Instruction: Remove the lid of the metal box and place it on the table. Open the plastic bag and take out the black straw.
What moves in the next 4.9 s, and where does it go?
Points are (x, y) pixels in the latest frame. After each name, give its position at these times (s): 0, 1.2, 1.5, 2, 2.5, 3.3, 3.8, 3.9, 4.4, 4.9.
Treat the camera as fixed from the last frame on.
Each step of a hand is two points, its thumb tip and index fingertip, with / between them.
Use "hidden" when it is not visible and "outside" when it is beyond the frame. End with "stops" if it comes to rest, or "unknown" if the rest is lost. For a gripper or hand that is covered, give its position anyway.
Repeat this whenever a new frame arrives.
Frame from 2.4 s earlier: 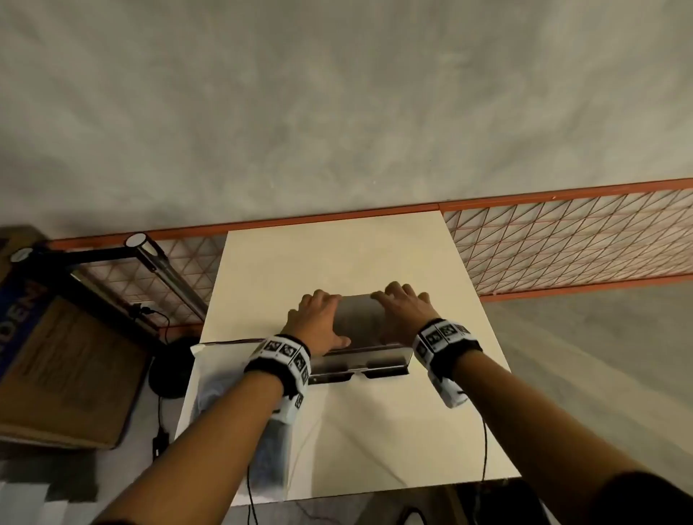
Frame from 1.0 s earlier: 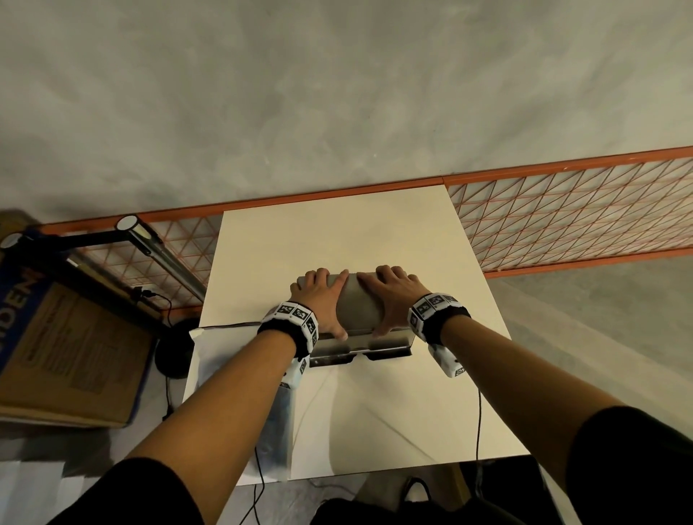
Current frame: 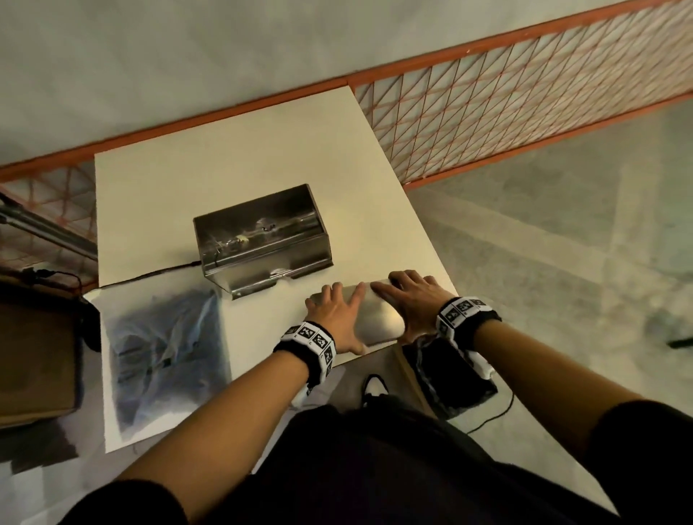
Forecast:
curved metal box lid: (370, 315) (391, 309) stops
translucent plastic zip bag: (165, 355) (165, 355) (165, 355) (165, 355) (167, 349) (172, 360) (159, 324) (159, 317) (194, 304) (208, 310)
left hand: (367, 353)/(359, 283) (386, 343)/(375, 285) (386, 342)/(375, 286) (328, 310)/(322, 297) (142, 359)/(123, 351) (171, 366)/(169, 362) (168, 357)/(157, 338) (166, 352)/(151, 331) (157, 314)/(156, 314) (154, 302)/(94, 287)
right hand: (396, 350)/(372, 282) (419, 344)/(391, 280) (418, 342)/(390, 280) (362, 310)/(362, 295) (225, 346)/(233, 344) (165, 355)/(188, 343) (151, 349)/(161, 313) (162, 345)/(169, 305) (204, 283)/(202, 279) (242, 250)/(232, 242)

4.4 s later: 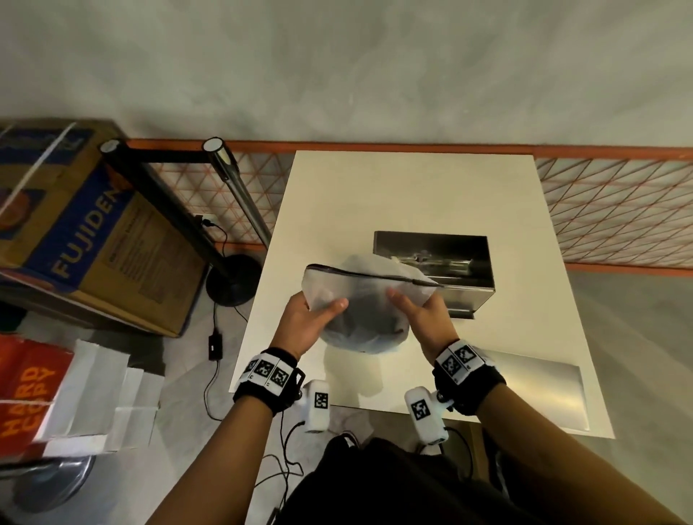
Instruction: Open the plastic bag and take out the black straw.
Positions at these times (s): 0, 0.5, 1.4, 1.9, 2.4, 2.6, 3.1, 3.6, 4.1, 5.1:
translucent plastic zip bag: (365, 305) (375, 316) (395, 320) (402, 318) (399, 320) stops
left hand: (342, 303)/(338, 302) (341, 291)/(302, 260) (428, 269)/(424, 266) (426, 264)/(422, 265) (400, 267)/(402, 266) (410, 267)/(412, 265) (391, 262)/(391, 260) (379, 259)/(380, 258) (389, 262)/(391, 258) (352, 260)/(359, 257)
right hand: (391, 293)/(389, 289) (436, 279)/(431, 269) (433, 272)/(429, 264) (454, 269)/(454, 273) (448, 273)/(448, 272) (416, 272)/(418, 269) (427, 266)/(432, 274) (441, 266)/(443, 274) (395, 269)/(397, 265) (397, 263)/(403, 268)

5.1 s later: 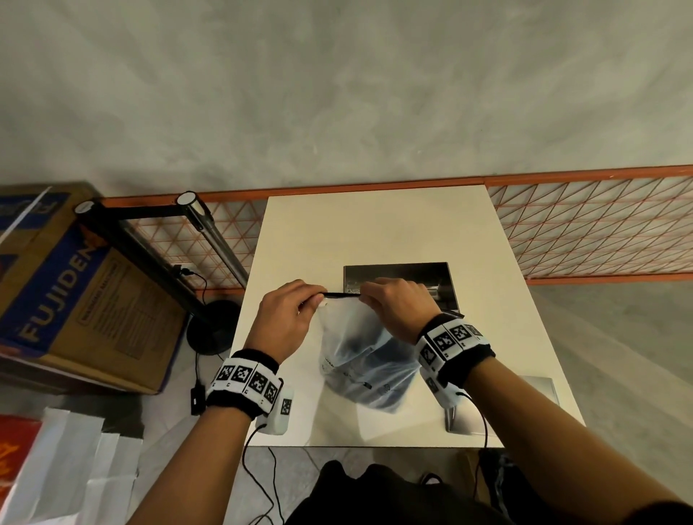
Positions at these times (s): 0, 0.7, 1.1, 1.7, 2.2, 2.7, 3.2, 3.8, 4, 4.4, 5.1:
translucent plastic zip bag: (366, 353) (367, 353) (364, 354) (353, 350) (349, 343) (360, 327) (364, 329) (368, 337) (370, 337) (367, 336) (372, 349)
bundle of black straws: hidden hidden hidden hidden hidden (363, 310) (364, 310) (368, 321) (371, 322) (369, 331) (371, 328)
left hand: (318, 296)/(324, 292) (315, 298)/(326, 294) (310, 297)/(323, 297) (303, 304)/(319, 304) (289, 299)/(299, 291) (314, 303)/(324, 275) (339, 322)/(335, 278) (325, 321)/(331, 308) (337, 299)/(336, 304) (334, 308)/(345, 305) (351, 317)/(335, 297)
right hand: (360, 295)/(367, 299) (338, 299)/(334, 292) (340, 299)/(333, 294) (356, 303)/(365, 303) (390, 296)/(408, 306) (409, 301)/(400, 290) (408, 322)/(393, 294) (408, 327)/(404, 307) (393, 296)/(391, 304) (399, 299)/(391, 299) (388, 300)/(392, 299)

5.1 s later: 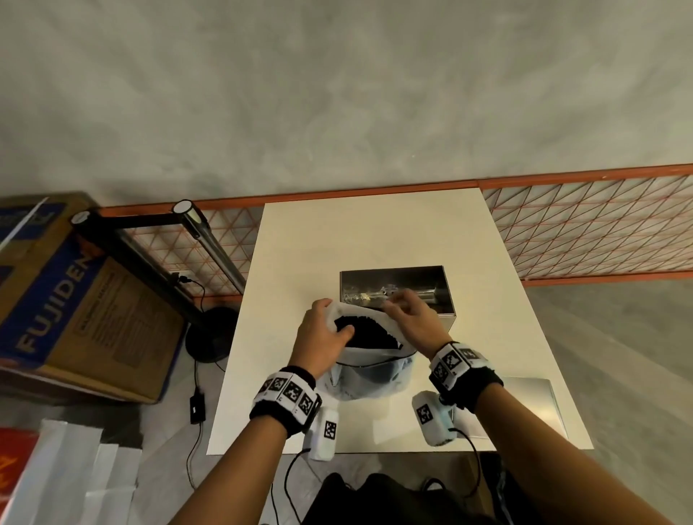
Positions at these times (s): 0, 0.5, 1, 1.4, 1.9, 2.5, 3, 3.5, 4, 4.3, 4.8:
translucent plastic zip bag: (368, 354) (366, 343) (366, 334) (370, 346) (370, 354) (373, 369) (372, 366) (378, 372) (380, 360) (385, 363) (384, 357)
bundle of black straws: (367, 333) (366, 326) (364, 324) (367, 329) (368, 335) (377, 374) (375, 352) (383, 370) (386, 348) (385, 352) (383, 341)
left hand: (347, 323)/(331, 303) (333, 305)/(311, 313) (361, 344)/(361, 340) (333, 375)/(336, 357) (339, 324)/(319, 296) (352, 328)/(359, 334) (338, 323)/(342, 328) (340, 345)/(351, 340) (337, 329)/(340, 348) (360, 338)/(362, 349) (359, 370)/(372, 344)
right hand: (383, 305)/(387, 303) (401, 306)/(398, 308) (391, 326)/(392, 317) (416, 351)/(409, 340) (392, 327)/(393, 308) (400, 324)/(401, 333) (390, 331)/(387, 325) (414, 341)/(401, 340) (419, 324)/(411, 319) (406, 329)/(397, 321) (424, 355)/(406, 345)

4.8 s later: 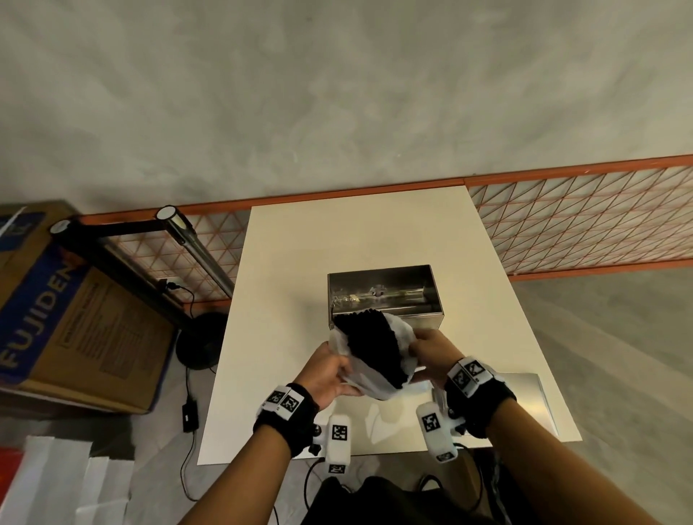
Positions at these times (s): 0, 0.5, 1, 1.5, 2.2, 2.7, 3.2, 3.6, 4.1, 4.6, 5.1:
translucent plastic zip bag: (374, 359) (374, 370) (377, 374) (371, 367) (372, 367) (377, 365) (387, 366) (396, 347) (374, 356) (369, 368) (372, 364)
bundle of black straws: (371, 343) (373, 348) (381, 359) (367, 347) (371, 338) (367, 345) (369, 334) (368, 326) (354, 321) (352, 350) (345, 337)
left hand: (349, 373)/(361, 346) (346, 383)/(341, 354) (350, 396)/(366, 359) (336, 366)/(346, 363) (326, 355)/(341, 351) (361, 399)/(332, 344) (371, 353)/(352, 327) (385, 367)/(352, 319) (350, 348)/(343, 333) (346, 362)/(333, 319) (353, 382)/(320, 306)
right hand: (413, 355)/(395, 346) (411, 363)/(400, 341) (393, 355)/(384, 337) (411, 358)/(397, 348) (415, 352)/(403, 345) (424, 362)/(410, 346) (395, 353)/(396, 328) (392, 337)/(388, 310) (382, 372)/(385, 343) (372, 386)/(380, 344) (373, 369)/(372, 349)

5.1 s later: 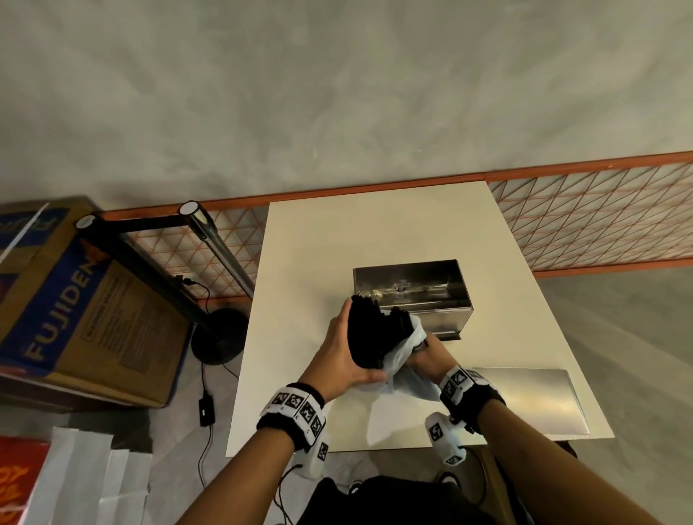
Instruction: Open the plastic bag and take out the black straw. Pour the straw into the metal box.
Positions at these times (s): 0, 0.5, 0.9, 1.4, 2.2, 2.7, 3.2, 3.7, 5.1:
translucent plastic zip bag: (404, 358) (424, 305) (444, 265) (427, 270) (421, 279) (417, 283) (435, 281) (434, 282) (418, 267)
bundle of black straws: (376, 331) (386, 276) (407, 249) (398, 268) (399, 284) (396, 289) (404, 289) (420, 286) (414, 273)
left hand: (387, 376)/(351, 300) (398, 308)/(373, 262) (430, 256)/(398, 238) (418, 269)/(403, 261) (381, 258)/(399, 266) (378, 258)/(400, 265) (387, 261)/(403, 270) (386, 260)/(399, 273) (379, 270)/(390, 276)
right hand: (403, 363)/(401, 343) (415, 310)/(409, 251) (439, 266)/(424, 216) (432, 265)/(405, 238) (425, 285)/(402, 259) (424, 293)/(403, 266) (422, 289)/(406, 270) (454, 233)/(455, 219) (436, 237)/(442, 225)

